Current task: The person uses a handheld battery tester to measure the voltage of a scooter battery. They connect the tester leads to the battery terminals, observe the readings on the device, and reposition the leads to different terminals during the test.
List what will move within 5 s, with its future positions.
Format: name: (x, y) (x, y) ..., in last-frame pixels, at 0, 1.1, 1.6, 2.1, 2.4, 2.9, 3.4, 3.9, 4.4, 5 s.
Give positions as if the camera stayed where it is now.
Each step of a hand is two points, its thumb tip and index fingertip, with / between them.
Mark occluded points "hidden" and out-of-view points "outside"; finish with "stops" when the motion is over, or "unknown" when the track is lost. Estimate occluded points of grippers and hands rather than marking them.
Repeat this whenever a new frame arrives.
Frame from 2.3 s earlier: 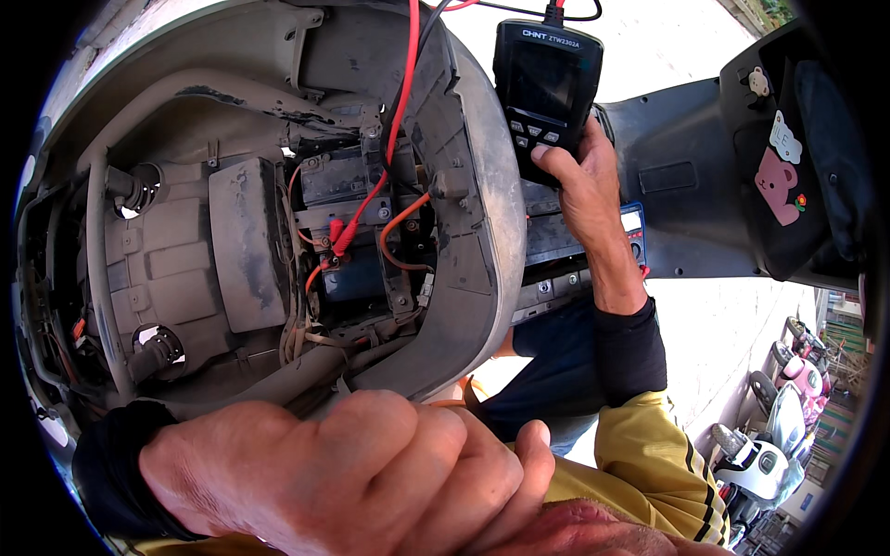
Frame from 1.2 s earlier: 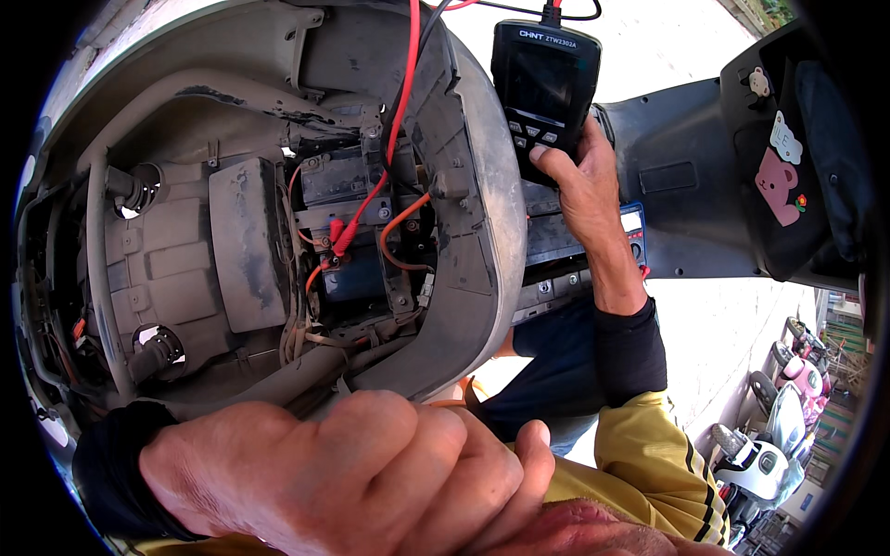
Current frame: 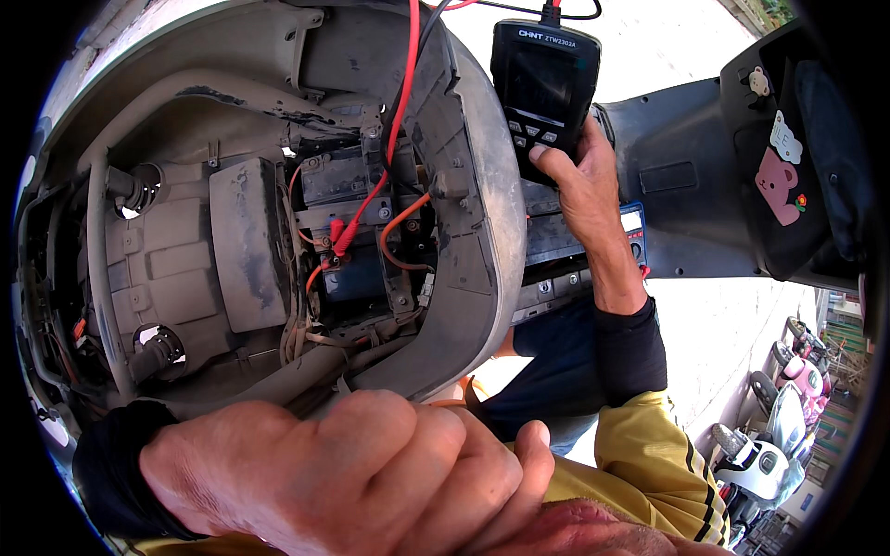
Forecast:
black handheld battery tester: (542, 100) (543, 99) (543, 98) (542, 98) (543, 98) (543, 98) (543, 98) (543, 97) (544, 96) (564, 85)
left hand: (502, 415)/(519, 425) (503, 411)/(510, 423) (518, 412)/(524, 423) (506, 415)/(514, 426) (498, 412)/(511, 424) (505, 411)/(519, 421) (517, 408)/(523, 423) (511, 411)/(527, 422) (506, 415)/(529, 427) (353, 176)/(360, 162)

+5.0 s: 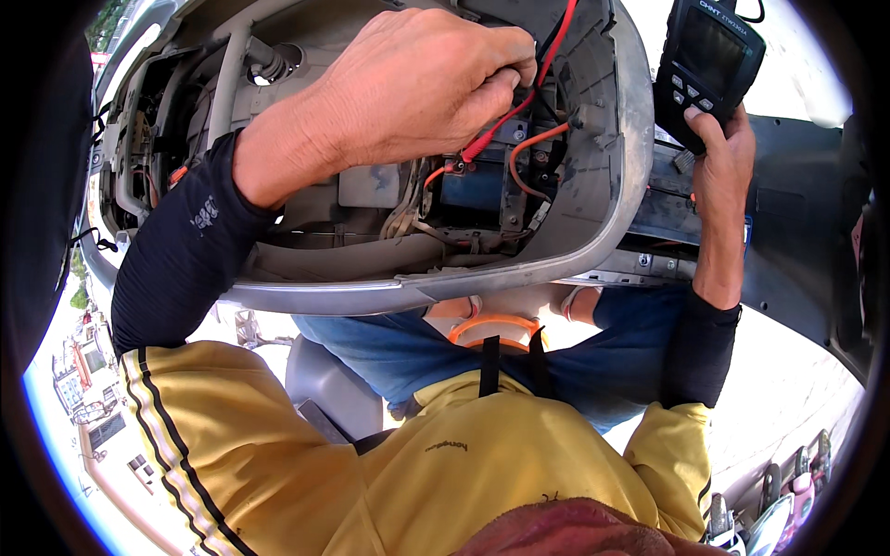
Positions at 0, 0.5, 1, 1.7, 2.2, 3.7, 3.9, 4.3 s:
black handheld battery tester: (705, 72) (714, 72) (715, 72) (718, 72) (725, 70) (722, 73) stops
red test lead clamp: (471, 150) (471, 150) (474, 146) (478, 149) (474, 142) (531, 109) (542, 105) (553, 124)
left hand: (510, 79)/(517, 71) (451, 114)/(435, 91) (478, 164)/(451, 134) (477, 162)/(456, 143) (479, 159)/(457, 142) (525, 136)/(533, 133) (547, 145)/(532, 136) (558, 171)/(538, 142)
right hand: (693, 106)/(695, 83) (702, 106)/(706, 89) stops

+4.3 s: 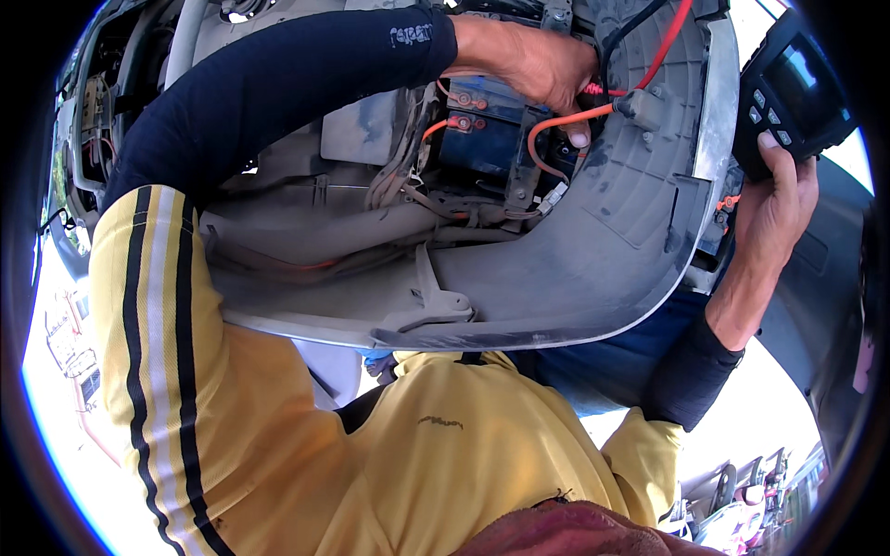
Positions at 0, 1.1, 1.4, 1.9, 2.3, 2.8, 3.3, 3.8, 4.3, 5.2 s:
black handheld battery tester: (790, 96) (790, 94) (791, 96) (785, 101) (779, 102) (777, 101) (774, 105) stops
red test lead clamp: (587, 90) (581, 105) (584, 77) (464, 41) (450, 45) (449, 50) (454, 51) (455, 51) (459, 62) (458, 63)
black test lead clamp: (585, 114) (585, 119) (590, 93) (479, 62) (468, 63) (468, 71) (471, 72) (472, 71) (473, 77) (472, 79)
left hand: (584, 145)/(564, 105) (585, 148)/(532, 106) (579, 106)/(549, 85) (488, 88)/(465, 49) (468, 86)/(469, 44) (465, 92)/(470, 52) (470, 90)/(468, 56) (471, 91)/(467, 55) (470, 93)/(466, 59) (476, 105)/(468, 54)
right hand: (767, 131)/(775, 113) (770, 129)/(779, 112) (771, 130)/(777, 113) (768, 130)/(776, 113) (757, 131)/(771, 119) (753, 138)/(767, 120) (763, 150)/(754, 120) (776, 134)/(775, 124) (778, 134)/(772, 124) (764, 147)/(773, 124)

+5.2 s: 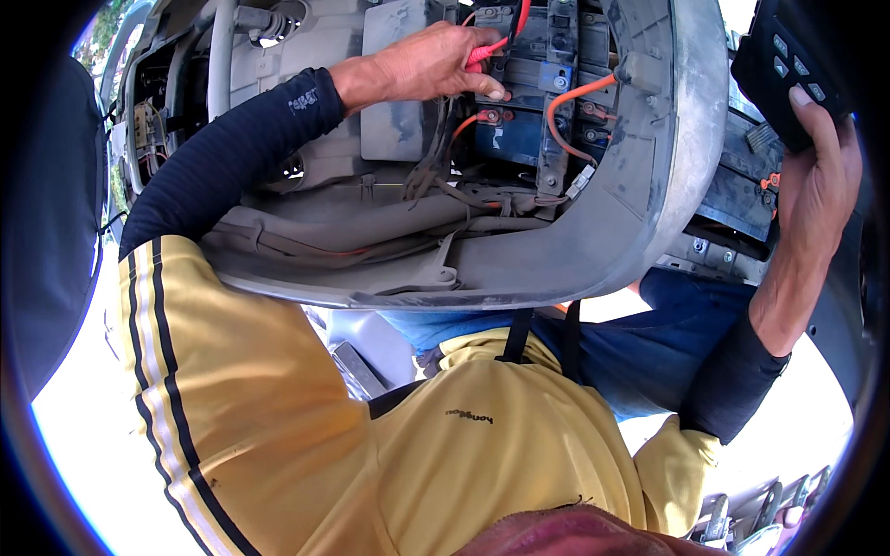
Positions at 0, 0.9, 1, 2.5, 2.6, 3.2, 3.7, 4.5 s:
red test lead clamp: (477, 58) (544, 124) (531, 123) (590, 53) (590, 53) (597, 57) (594, 77) (601, 72)
left hand: (502, 97)/(490, 49) (530, 146)/(524, 124) (524, 139)/(520, 118) (578, 78)/(589, 64) (580, 85)/(587, 75) (590, 78)/(586, 67) (582, 94)/(601, 83) (587, 91)/(607, 80)
right hand: (796, 111)/(800, 82) (803, 94)/(806, 77) (803, 93)/(806, 76) (805, 95)/(801, 66) (806, 97)/(801, 68) (804, 94)/(800, 68) (800, 92)/(796, 67) (814, 99)/(804, 74)

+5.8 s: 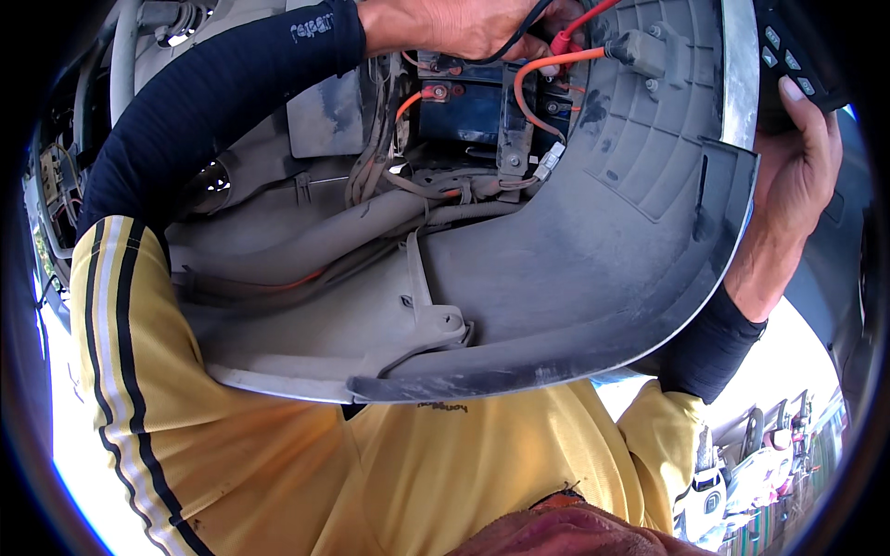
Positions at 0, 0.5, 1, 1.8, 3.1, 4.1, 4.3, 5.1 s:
red test lead clamp: (562, 46) (558, 52) (557, 45) (560, 65) (562, 83) (561, 81) (565, 83) (551, 85)
left hand: (554, 63)/(568, 46) (555, 71)/(565, 52) (544, 56)/(577, 53) (533, 55)/(573, 61) (470, 22)/(464, 13) (555, 121)/(564, 36) (562, 112)/(572, 36) (545, 104)/(535, 61)
right hand: (802, 93)/(783, 73) (799, 90)/(786, 63) (801, 93)/(788, 67) (797, 90)/(787, 58) (792, 83)/(785, 54) (785, 71)/(776, 41) (786, 73)/(777, 43) (785, 77)/(777, 49)

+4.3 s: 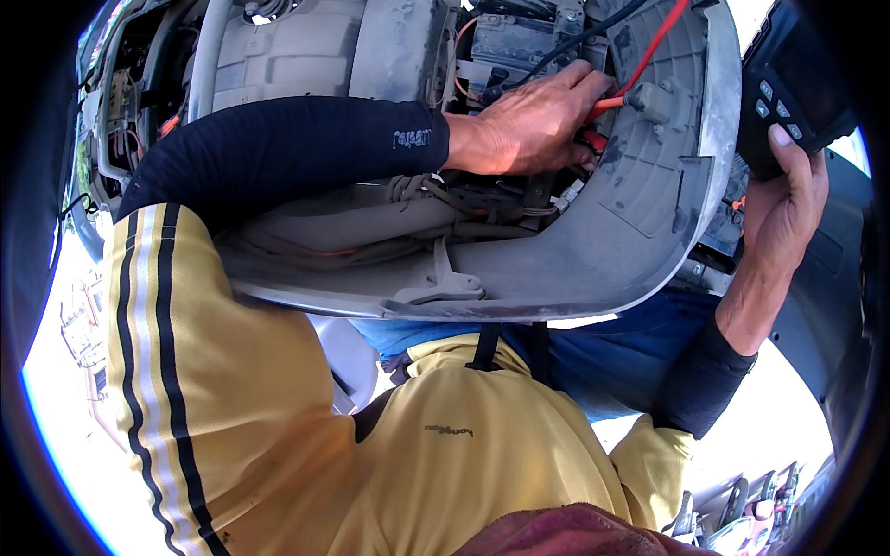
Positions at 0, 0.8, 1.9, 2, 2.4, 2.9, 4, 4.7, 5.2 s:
black handheld battery tester: (794, 92) (795, 97) (765, 151) (787, 138) (797, 119) (801, 126) (802, 134) (794, 119) (799, 118)
red test lead clamp: (592, 131) (580, 132) (576, 119) (576, 118) (583, 129) (594, 130) (587, 131) (596, 133) (598, 137)
left hand: (587, 157)/(603, 90) (573, 148)/(569, 109) (560, 140)/(561, 98) (563, 142)/(565, 101) (574, 148)/(571, 106) (580, 150)/(586, 105) (577, 144)/(583, 107) (593, 141)/(595, 98) (588, 145)/(595, 99)
right hand: (782, 124)/(780, 98) (783, 129)/(780, 105) (788, 172)/(782, 130) (786, 170)/(782, 136) (788, 160)/(786, 129) (795, 170)/(792, 134) (799, 172)/(798, 137) (790, 157)/(785, 126) (792, 160)/(786, 127)

